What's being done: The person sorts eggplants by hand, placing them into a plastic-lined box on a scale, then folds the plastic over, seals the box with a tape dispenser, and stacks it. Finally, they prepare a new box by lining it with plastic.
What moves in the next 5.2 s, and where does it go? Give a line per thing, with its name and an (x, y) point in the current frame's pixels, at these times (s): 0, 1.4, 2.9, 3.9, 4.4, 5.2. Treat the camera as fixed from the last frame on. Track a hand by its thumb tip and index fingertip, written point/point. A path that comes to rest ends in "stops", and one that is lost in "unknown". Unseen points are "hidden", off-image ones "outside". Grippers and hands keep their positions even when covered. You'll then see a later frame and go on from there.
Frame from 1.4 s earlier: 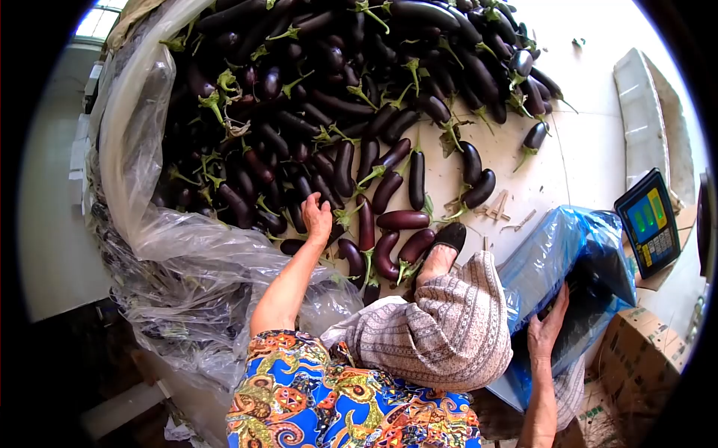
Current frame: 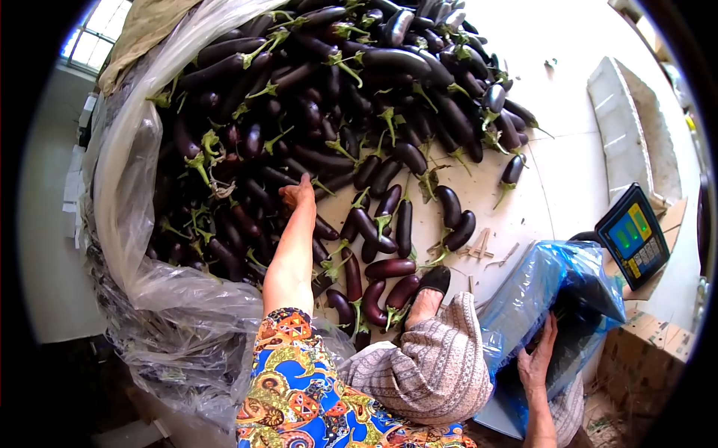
long dark eggplant: (280, 179) (547, 335) (560, 332) (568, 328) (606, 359) (552, 327)
thick long purple eggplant: hidden hidden hidden (353, 215) (550, 404) (573, 365)
left hand: (307, 176)/(287, 193) (515, 335)/(523, 320) (330, 161)/(334, 154) (362, 227)/(363, 196) (542, 407)/(569, 385) (535, 356)/(550, 355)
right hand: (523, 344)/(548, 312) (549, 322)/(568, 316) (559, 349)/(578, 333) (551, 356)/(567, 340) (541, 418)/(604, 379) (570, 396)/(571, 384)

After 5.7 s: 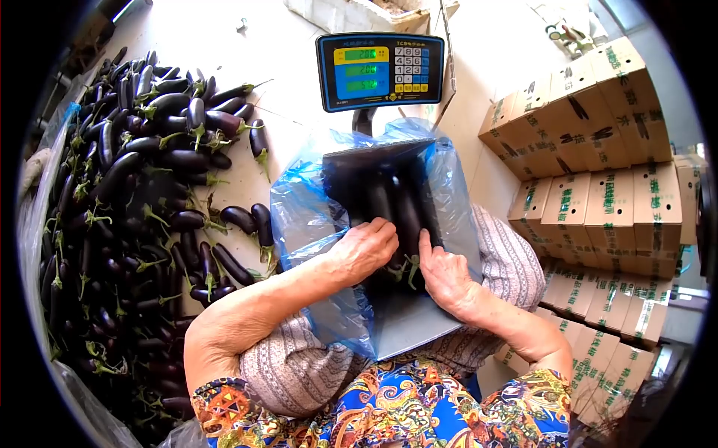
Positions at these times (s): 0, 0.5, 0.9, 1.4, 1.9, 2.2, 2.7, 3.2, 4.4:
straight eggplant with long stem: (232, 264) (232, 264) (232, 264) (232, 264) (232, 264) (231, 261) (234, 280) (343, 234) (386, 269)
short curved eggplant: (186, 220) (186, 220) (186, 220) (186, 220) (186, 220) (186, 220) (186, 220) (186, 220) (202, 219)
left hand: (380, 255)/(387, 240) (389, 264)/(401, 240) (302, 227)/(307, 207) (246, 277)/(246, 272) (216, 296)/(211, 289) (236, 263)/(212, 250) (229, 281)/(231, 261) (319, 254)/(293, 178) (223, 221)/(214, 229)
right hand: (427, 265)/(428, 228) (418, 267)/(421, 226) (468, 202)/(472, 181) (455, 208)/(453, 191) (422, 214)/(415, 205) (415, 216)/(409, 203) (404, 246)/(401, 233) (334, 231)/(335, 165) (374, 266)/(374, 246)

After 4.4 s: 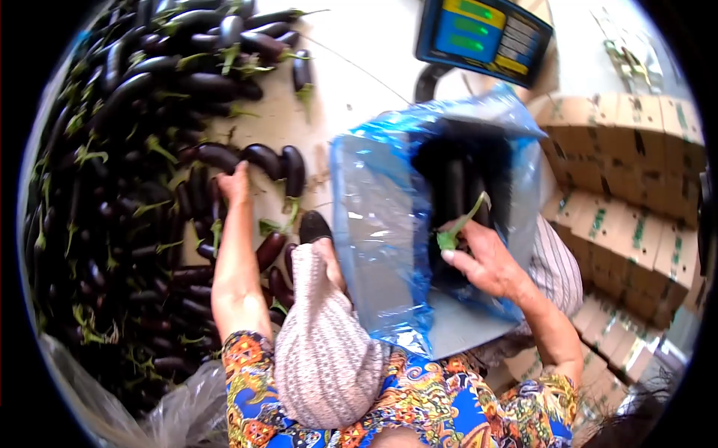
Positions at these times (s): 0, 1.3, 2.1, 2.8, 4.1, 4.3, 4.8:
straight eggplant with long stem: (454, 260) (552, 341) (535, 344) (538, 338) (536, 337) (537, 337) (550, 345)
short curved eggplant: (219, 157) (617, 285) (521, 308) (478, 293) (468, 286) (466, 286) (446, 278)
left hand: (243, 161)/(230, 168) (602, 291)/(596, 210) (505, 306)/(516, 252) (460, 306)/(459, 276) (450, 303)/(452, 258) (442, 303)/(454, 260) (423, 282)/(442, 254)
right hand: (448, 256)/(449, 232) (582, 256)/(543, 249) (511, 331)/(510, 307) (514, 329)/(521, 320) (512, 328)/(516, 319) (513, 328)/(516, 320) (527, 329)/(525, 303)

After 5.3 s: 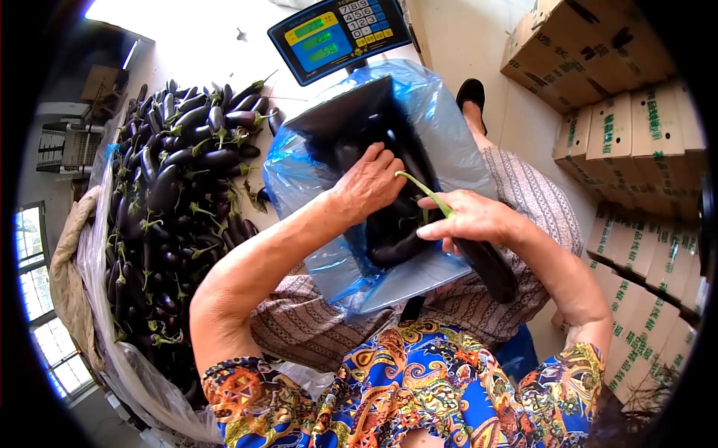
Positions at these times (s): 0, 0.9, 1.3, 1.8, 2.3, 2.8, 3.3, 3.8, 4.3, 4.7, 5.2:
straight eggplant with long stem: (482, 258) (467, 221) (384, 224) (371, 230) (376, 228) (368, 220) (368, 220) (368, 220) hidden hidden hidden
blue plastic liner bag: (378, 188) (378, 188) (378, 188) (378, 188) (378, 188) (378, 188) (389, 191) (380, 180) (388, 208) (391, 211) (404, 219)
left hand: (387, 185)/(396, 173) (379, 196)/(392, 173) (345, 208)/(348, 189) (341, 204)/(344, 186) (348, 209)/(350, 189) (325, 189)/(329, 167) (262, 123)/(255, 109) (262, 101)/(267, 107) (265, 186)/(254, 151) (264, 187)/(265, 164) (331, 259)/(336, 229)
right hand: (423, 235)/(426, 208) (435, 130)/(434, 148) (356, 151)/(366, 166) (352, 197)/(375, 179) (361, 199)/(366, 176) (440, 116)/(448, 94) (439, 107)/(461, 94) (432, 48)/(428, 48) (460, 225)/(457, 210) (497, 204)/(506, 198) (488, 245)/(485, 233)

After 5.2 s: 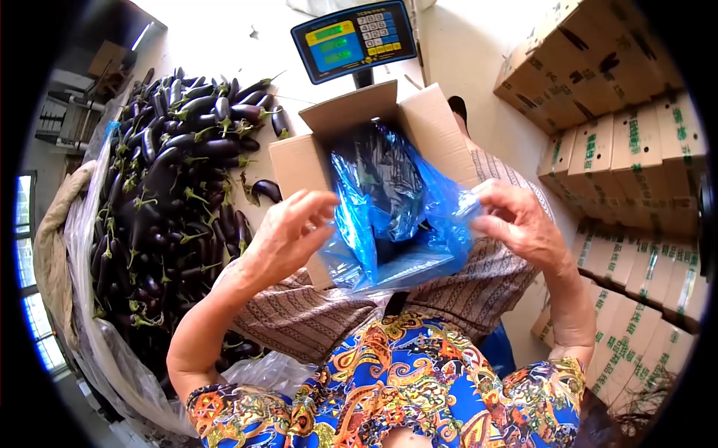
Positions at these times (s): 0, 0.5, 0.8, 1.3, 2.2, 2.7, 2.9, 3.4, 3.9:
blue plastic liner bag: (395, 213) (396, 222) (393, 207) (390, 190) (381, 195) (385, 179) (386, 180) (384, 195) (374, 186)
left hand: (331, 232)/(339, 205) (344, 271)/(347, 266) (354, 205)/(360, 211) (385, 207)/(441, 193) (384, 248)/(382, 244) (435, 199)/(433, 194) (398, 260)/(404, 259) (380, 180)/(399, 176) (384, 218)/(388, 212)
right hand: (474, 222)/(471, 214) (457, 263)/(458, 280) (440, 227)/(428, 226) (385, 246)/(377, 233) (394, 164)/(389, 162) (368, 209)/(369, 205) (378, 219)/(365, 213) (380, 247)/(379, 240) (396, 188)/(387, 181)

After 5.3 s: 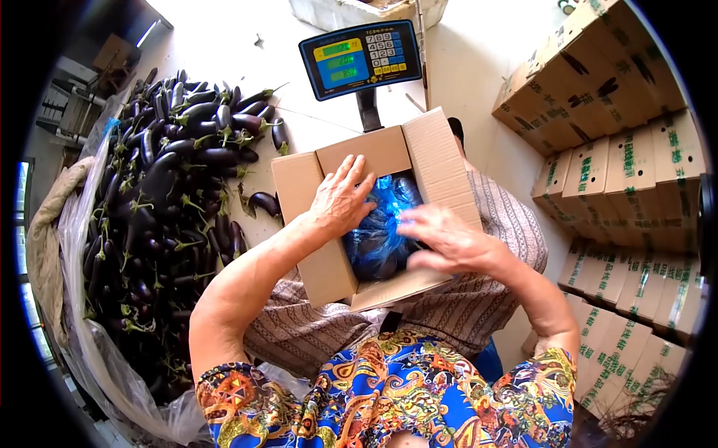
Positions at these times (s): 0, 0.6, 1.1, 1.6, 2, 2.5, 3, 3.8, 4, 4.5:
brown cardboard box: (376, 218) (378, 214) (363, 216) (360, 216) (391, 199) (391, 195) stops
left hand: (370, 207)/(372, 175) (377, 248)/(378, 186) (374, 250)/(376, 188) (307, 177)/(299, 168) (401, 148)/(365, 119) (402, 182)/(398, 143) (413, 162)/(409, 128) (407, 149)/(409, 118) (409, 146)/(408, 117) (412, 147)/(415, 119)
right hand: (417, 263)/(399, 228) (399, 245)/(400, 219) (408, 230)/(415, 191) (391, 252)/(392, 215) (401, 233)/(404, 203) (402, 235)/(403, 205) (401, 237)/(402, 206) (531, 235)/(534, 222) (509, 243)/(522, 227) (484, 225)/(497, 214)

